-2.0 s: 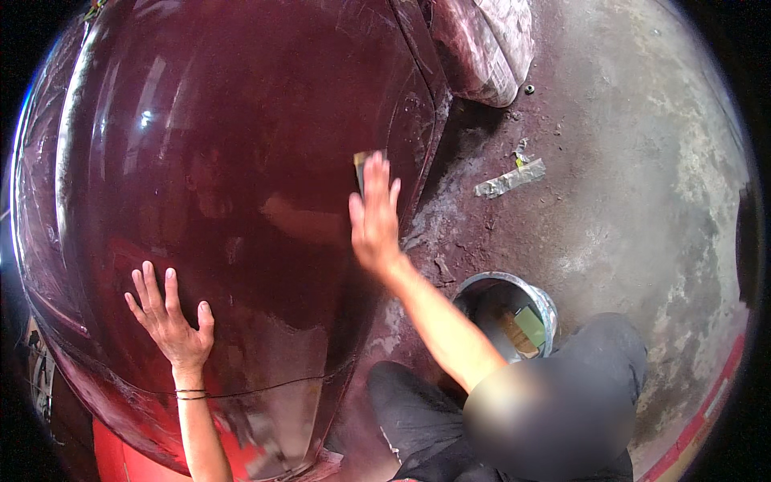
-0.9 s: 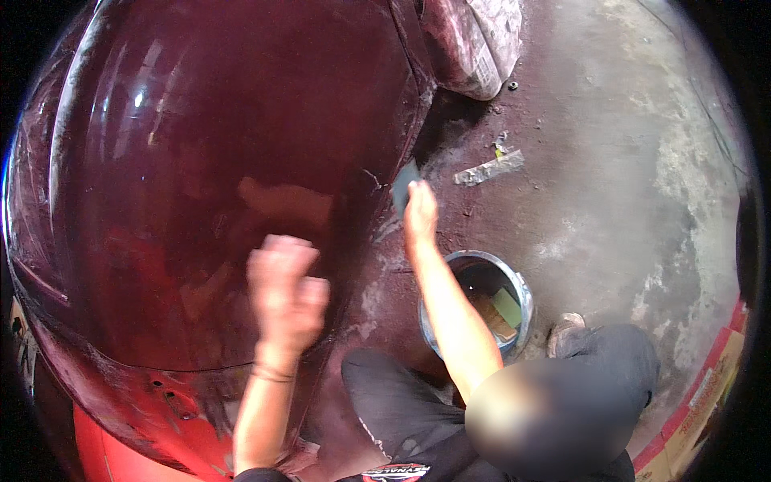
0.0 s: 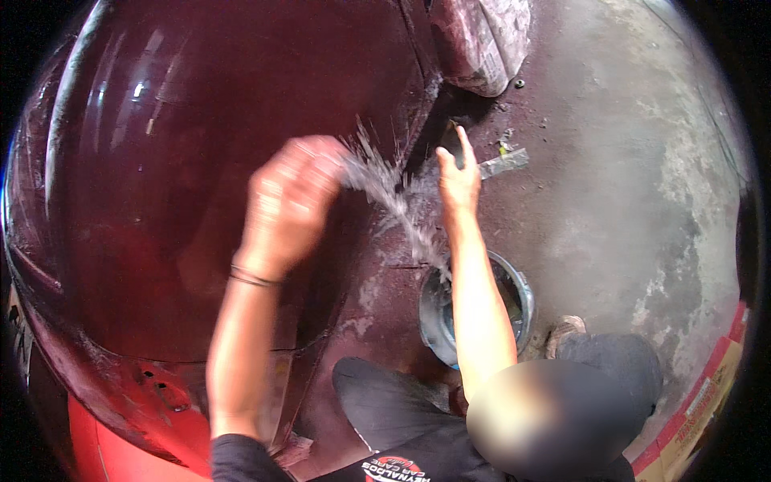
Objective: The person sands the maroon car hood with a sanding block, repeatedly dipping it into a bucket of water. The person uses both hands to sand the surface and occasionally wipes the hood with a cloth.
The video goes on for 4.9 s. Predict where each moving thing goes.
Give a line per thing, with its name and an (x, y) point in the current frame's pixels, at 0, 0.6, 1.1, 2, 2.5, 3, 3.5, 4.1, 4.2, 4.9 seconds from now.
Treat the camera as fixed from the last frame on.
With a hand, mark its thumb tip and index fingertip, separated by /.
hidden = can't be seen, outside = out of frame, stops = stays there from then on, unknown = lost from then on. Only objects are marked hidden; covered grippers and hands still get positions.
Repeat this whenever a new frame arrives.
sanding block with grey sandpaper: (453, 145) (395, 75) (389, 67) (402, 56) (329, 82) (320, 65) (308, 74) (346, 16) outside (312, 152)
left hand: (333, 162)/(340, 156) (174, 136)/(196, 84) (174, 138)/(192, 84) (168, 143)/(188, 89) (166, 143)/(182, 91) (168, 149)/(186, 94) (170, 146)/(189, 92) (176, 141)/(195, 87) (174, 141)/(192, 88) (167, 129)/(175, 82)
right hand: (442, 151)/(460, 130) (373, 95)/(399, 71) (373, 86)/(391, 62) (391, 57)/(410, 43) (316, 100)/(331, 58) (314, 89)/(319, 47) (307, 102)/(306, 62) (338, 46)/(346, 9) (346, 26)/outside (296, 174)/(305, 128)

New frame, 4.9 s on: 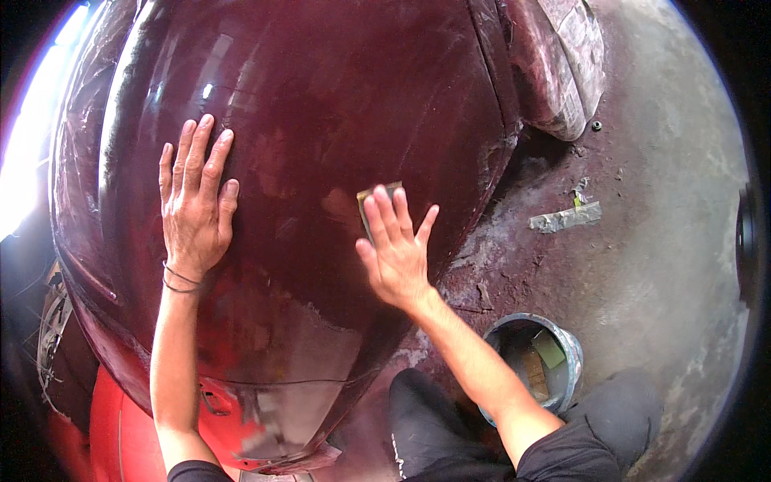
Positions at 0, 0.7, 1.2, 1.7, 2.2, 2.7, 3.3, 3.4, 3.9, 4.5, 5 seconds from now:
sanding block with grey sandpaper: (379, 208) (443, 75) (436, 87) (421, 119) (433, 88) (440, 58) (460, 84) (466, 148) (478, 140) (467, 72) (434, 180)
left hand: (223, 181)/(227, 133) (215, 167)/(228, 125) (215, 171)/(226, 127) (215, 170)/(227, 127) (213, 171)/(226, 125) (215, 170)/(226, 124) (215, 170)/(226, 124) (215, 171)/(226, 126) (208, 172)/(223, 126) unknown
right hand: (361, 229)/(372, 183) (420, 118)/(432, 78) (415, 127)/(432, 86) (400, 157)/(412, 114) (411, 124)/(433, 84) (424, 85)/(445, 50) (446, 109)/(462, 77) (445, 156)/(466, 125) (463, 144)/(482, 122) (450, 88)/(470, 71) (417, 188)/(447, 157)

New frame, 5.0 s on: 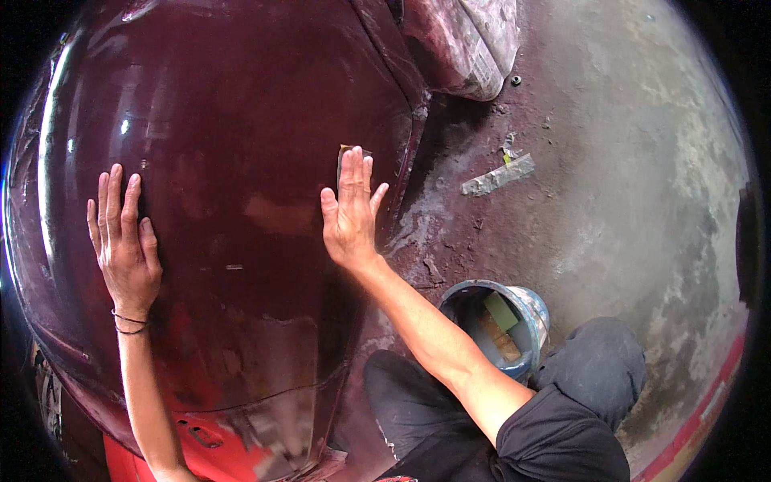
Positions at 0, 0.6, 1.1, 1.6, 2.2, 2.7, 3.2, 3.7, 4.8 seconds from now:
sanding block with grey sandpaper: (349, 167) (357, 133) (360, 134) (374, 147) (401, 115) (364, 63) (387, 89) (406, 106) (387, 183)
right hand: (334, 179)/(358, 141) (340, 164)/(362, 124) (347, 165)/(365, 128) (361, 175)/(379, 143) (386, 137)/(400, 115) (355, 89)/(372, 62) (364, 101)/(385, 76) (388, 121)/(406, 103) (375, 200)/(393, 171)

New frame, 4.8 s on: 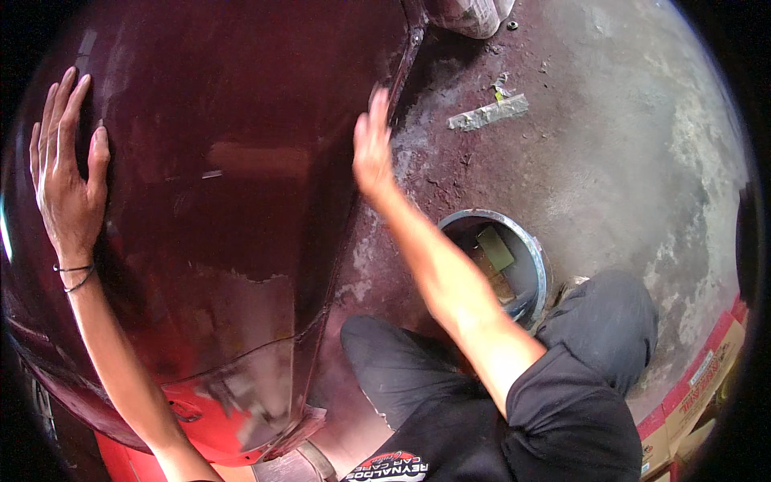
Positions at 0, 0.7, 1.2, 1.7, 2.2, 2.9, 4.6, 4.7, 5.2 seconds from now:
sanding block with grey sandpaper: (378, 102) (364, 175) (499, 262) (496, 263) (462, 237) (441, 184) outside (398, 7) (361, 16)
left hand: (94, 120)/(92, 71) (102, 109)/(98, 67) (486, 283)/(480, 279) (472, 271)/(462, 259) (455, 246)/(458, 240) (437, 198)/(437, 193) (117, 180)/(101, 130) stops
right hand: (364, 119)/(384, 92) (367, 185)/(367, 164) (493, 255)/(495, 250) (475, 258)/(477, 253) (548, 134)/(522, 176) (478, 139)/(468, 155) outside (386, 25)/outside (356, 48)/(367, 10)

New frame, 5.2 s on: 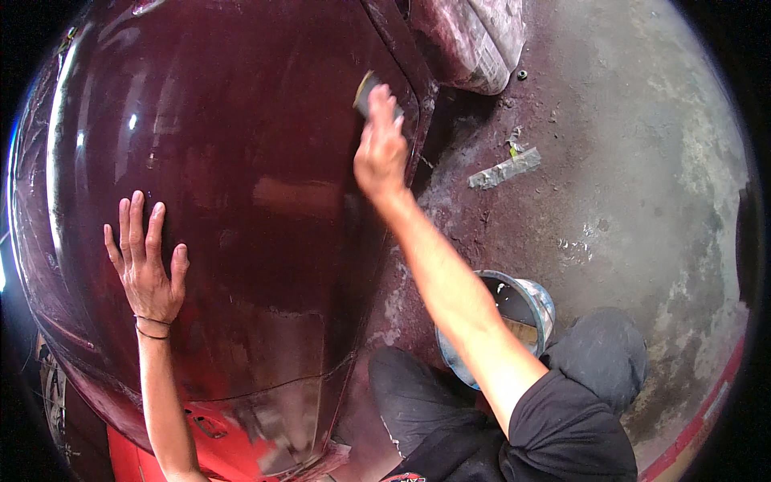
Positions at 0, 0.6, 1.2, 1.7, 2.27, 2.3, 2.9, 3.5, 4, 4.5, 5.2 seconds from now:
sanding block with grey sandpaper: (372, 96) (363, 145) (399, 84) (372, 40) (404, 107) (413, 96) (411, 115) (419, 112) (417, 98) (433, 115) (443, 141)
right hand: (371, 127)/(377, 91) (364, 167)/(364, 126) (394, 116)/(396, 84) (372, 79)/(379, 45) (393, 138)/(402, 109) (399, 127)/(408, 101) (398, 142)/(410, 118) (407, 141)/(417, 116) (404, 125)/(414, 98) (436, 117)/(439, 112) (447, 144)/(453, 141)

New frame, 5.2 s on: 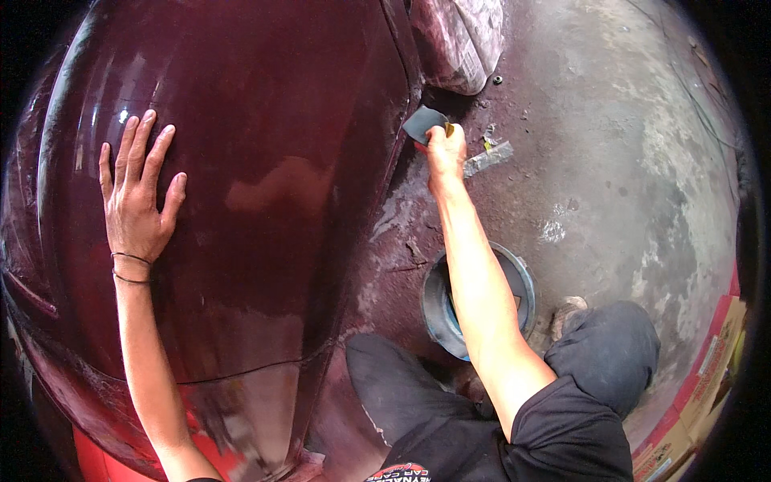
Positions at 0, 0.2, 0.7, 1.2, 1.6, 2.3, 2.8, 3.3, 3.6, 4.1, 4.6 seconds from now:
sanding block with grey sandpaper: (426, 125) (420, 89) (383, 56) (381, 31) (387, 40) (401, 73) (383, 67) (362, 148) (395, 120) (424, 83) (404, 114)
right hand: (430, 128)/(435, 126) (412, 104)/(427, 87) (358, 84)/(384, 58) (365, 54)/(389, 30) (352, 51)/(376, 29) (379, 69)/(395, 54) (374, 68)/(389, 55) (349, 154)/(368, 131) (385, 126)/(397, 113) (401, 87)/(412, 80) (390, 122)/(402, 106)

